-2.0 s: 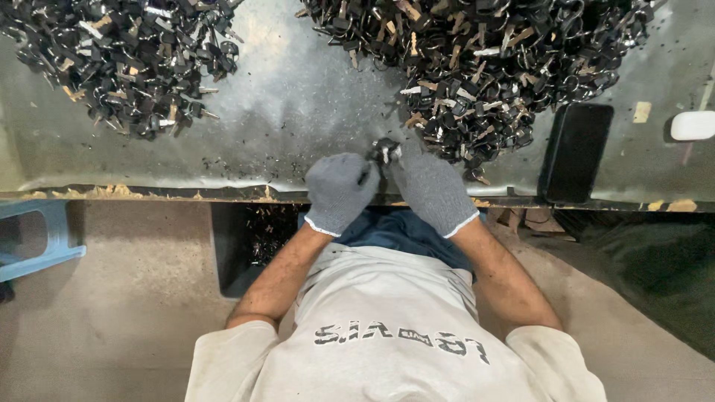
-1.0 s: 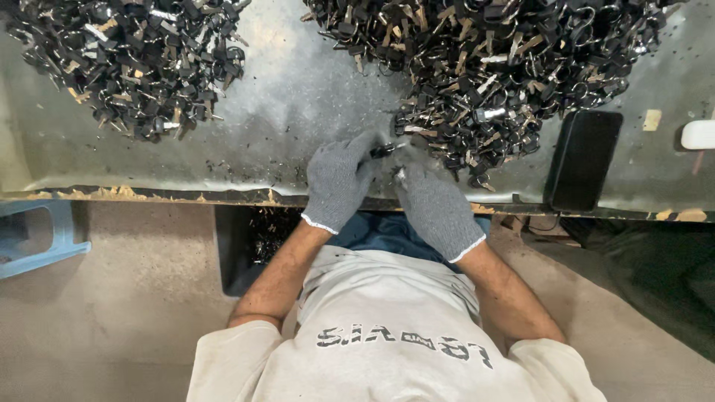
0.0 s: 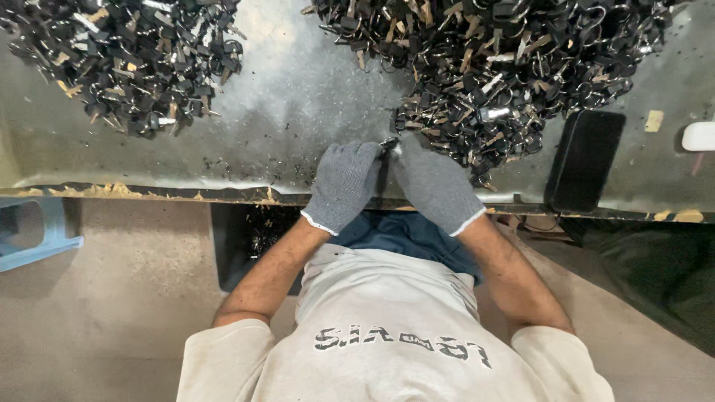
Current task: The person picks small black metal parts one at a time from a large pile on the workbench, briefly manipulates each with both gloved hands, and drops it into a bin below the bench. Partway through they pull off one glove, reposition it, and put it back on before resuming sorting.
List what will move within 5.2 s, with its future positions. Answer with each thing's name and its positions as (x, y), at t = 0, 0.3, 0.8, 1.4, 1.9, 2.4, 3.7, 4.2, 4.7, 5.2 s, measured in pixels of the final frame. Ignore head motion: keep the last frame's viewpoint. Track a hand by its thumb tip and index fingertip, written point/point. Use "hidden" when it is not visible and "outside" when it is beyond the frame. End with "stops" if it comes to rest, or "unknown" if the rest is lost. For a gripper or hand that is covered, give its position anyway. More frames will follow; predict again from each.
black-headed keys on a ring: hidden hidden hidden hidden hidden (393, 143) (391, 143) (380, 150) (382, 150) (380, 158)
small metal trimming tool: (397, 151) (397, 151) (397, 153) (398, 154) (408, 179) (422, 169) hidden hidden hidden (387, 164)
left hand: (373, 165)/(377, 146) (371, 167)/(383, 144) (373, 166)/(366, 166) (379, 168)/(371, 169) (378, 176)/(383, 158) (386, 167)/(385, 140) (373, 173)/(376, 158) (366, 174)/(369, 142) (368, 177)/(366, 162) (369, 180)/(369, 171)
right hand: (393, 171)/(404, 150) (396, 175)/(403, 160) (388, 177)/(400, 168) (396, 172)/(408, 153) (405, 194)/(418, 178) (417, 184)/(434, 169) (404, 173)/(410, 159) (397, 182)/(396, 164) (392, 176)/(405, 160) (382, 184)/(393, 160)

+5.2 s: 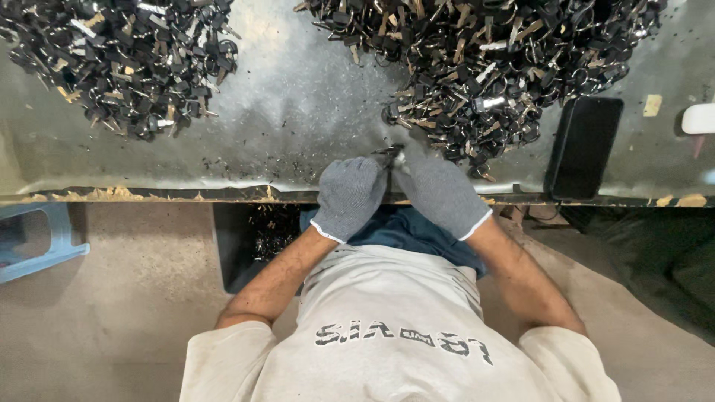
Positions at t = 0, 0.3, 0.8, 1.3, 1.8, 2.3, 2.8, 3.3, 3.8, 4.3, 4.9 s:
black-headed keys on a ring: (390, 154) (351, 138) (231, 57) stops
black-headed keys on a ring: (391, 115) (391, 115) (400, 141) (401, 150) (392, 142) (389, 143) (389, 144) (387, 143) (385, 138) (386, 156) hidden
small metal trimming tool: (399, 160) (398, 159) (396, 172) (421, 152) (398, 154) (396, 154) (394, 154) (392, 156) (389, 159) (387, 166) (412, 160)
left hand: (381, 175)/(381, 166) (363, 162)/(354, 163) (388, 135)/(386, 116) (392, 162)/(393, 144) (379, 157)/(379, 148) (376, 163)/(378, 144) (376, 163)/(377, 152) (373, 166)/(381, 147) (374, 167)/(372, 159) (378, 178)/(374, 178) (388, 153)/(389, 137)
right hand: (393, 179)/(404, 155) (397, 174)/(409, 154) (403, 186)/(406, 163) (418, 171)/(434, 164) (394, 167)/(407, 137) (397, 162)/(406, 153) (394, 165)/(406, 156) (397, 168)/(404, 166) (393, 170)/(407, 159) (391, 176)/(400, 167) (408, 170)/(423, 168)

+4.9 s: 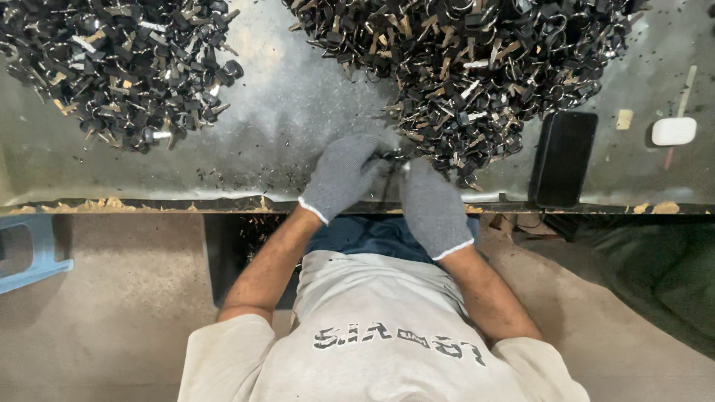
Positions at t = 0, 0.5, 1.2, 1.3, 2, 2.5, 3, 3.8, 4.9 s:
black-headed keys on a ring: hidden hidden hidden hidden hidden (403, 161) (382, 149) (380, 152) hidden
small metal trimming tool: (406, 168) (402, 170) (398, 174) (397, 175) (388, 182) (413, 159) (405, 163) (392, 170) (400, 171)
left hand: (383, 161)/(383, 146) (374, 169)/(376, 156) (371, 178)/(366, 172) (372, 179)/(365, 177) (410, 113)/(405, 95) (399, 166)/(408, 147) (371, 168)/(375, 159) (369, 174)/(363, 153) (377, 162)/(381, 141)
right hand: (402, 177)/(416, 175) (395, 171)/(404, 162) (395, 187)/(407, 168) (395, 190)/(408, 185) (385, 197)/(400, 183) (408, 183)/(408, 172) (399, 165)/(408, 155) (393, 186)/(396, 145) (395, 182)/(410, 178)

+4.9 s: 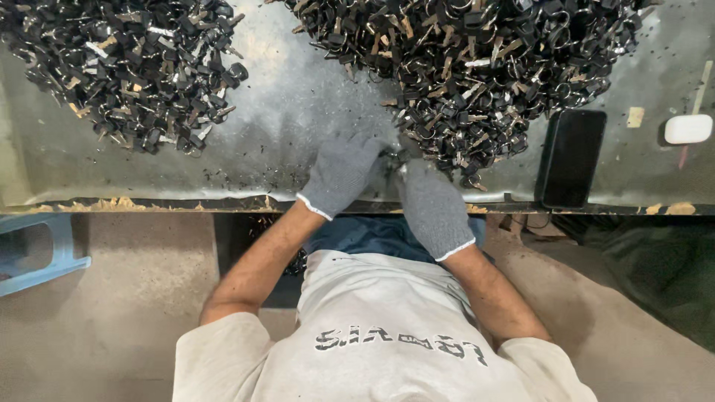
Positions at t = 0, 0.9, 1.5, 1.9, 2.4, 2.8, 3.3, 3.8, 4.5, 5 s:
black-headed keys on a ring: (392, 159) (385, 148) (389, 147) (384, 143) (383, 145) (383, 157) (387, 157) hidden hidden hidden
small metal trimming tool: (402, 169) hidden hidden hidden (383, 160) hidden hidden hidden (390, 165) (391, 164)
left hand: (379, 159)/(383, 139) (371, 164)/(372, 143) (368, 166)/(371, 154) (362, 171)/(370, 150) (364, 170)/(364, 158) (365, 172)/(367, 154) (369, 178)/(374, 161) (389, 108)/(399, 85) (370, 169)/(370, 158) (369, 176)/(372, 160)
right hand: (397, 179)/(412, 175) (396, 164)/(402, 157) (396, 164)/(408, 162) (392, 172)/(398, 165) (383, 172)/(396, 157) (393, 188)/(396, 176) (399, 168)/(408, 152) (389, 186)/(399, 150) (388, 181)/(402, 140) (391, 179)/(392, 164)

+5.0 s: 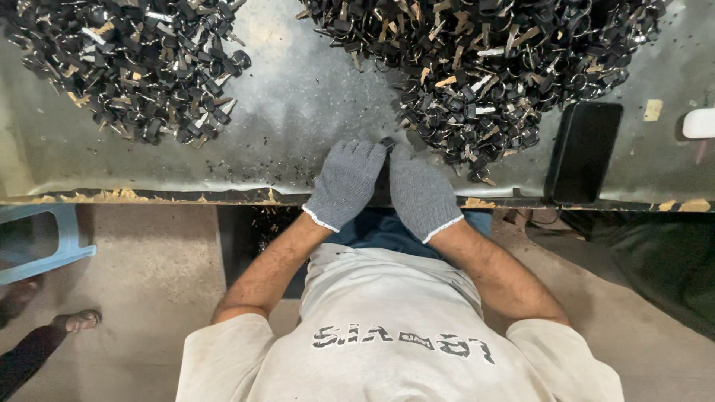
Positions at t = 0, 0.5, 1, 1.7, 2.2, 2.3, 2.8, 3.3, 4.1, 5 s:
black-headed keys on a ring: hidden hidden hidden hidden hidden hidden (381, 144) (393, 150) (388, 150) (391, 164)
small metal trimming tool: (400, 157) (401, 156) (395, 158) (393, 165) (395, 166) (397, 164) (377, 190) hidden hidden (397, 174)
left hand: (377, 169)/(381, 152) (375, 164)/(379, 152) (378, 166)/(382, 151) (377, 170)/(375, 162) (380, 175)/(371, 180) (383, 173)/(373, 179) (377, 159)/(378, 136) (377, 164)/(377, 155) (373, 172)/(380, 149) (376, 176)/(369, 168)
right hand: (400, 171)/(401, 156) (396, 168)/(413, 146) (403, 165)/(408, 146) (397, 177)/(412, 164) (389, 186)/(396, 153) (407, 172)/(416, 155) (380, 204)/(386, 179) (397, 168)/(408, 159) (394, 173)/(403, 165) (398, 187)/(403, 175)

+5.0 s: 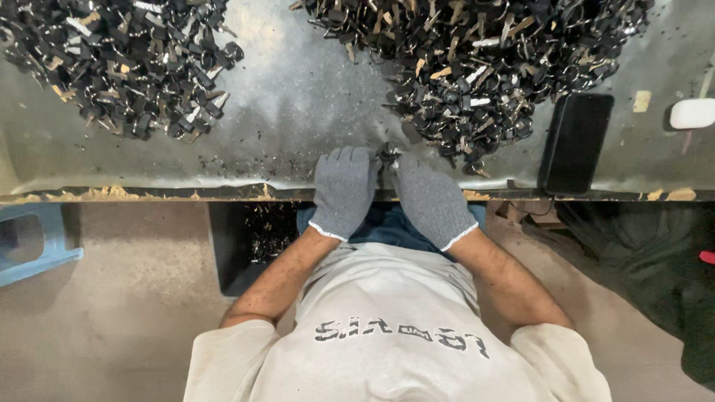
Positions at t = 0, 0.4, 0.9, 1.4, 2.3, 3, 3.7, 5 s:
black-headed keys on a ring: (388, 154) (384, 149) (387, 151) (337, 127) (232, 96) stops
black-headed keys on a ring: hidden hidden hidden hidden (387, 134) (370, 131) (383, 134) (388, 142)
left hand: (374, 166)/(367, 157) (375, 172)/(368, 173) (376, 167)/(368, 170) (358, 144)/(355, 151) (373, 158)/(375, 147) (348, 146)/(334, 126) (381, 158)/(376, 145) (377, 166)/(380, 155)
right hand: (396, 177)/(401, 164) (386, 179)/(395, 167) (403, 166)/(408, 155) (396, 168)/(408, 152) (395, 171)/(407, 135) (399, 175)/(411, 139) (393, 176)/(406, 155) (399, 162)/(406, 147)

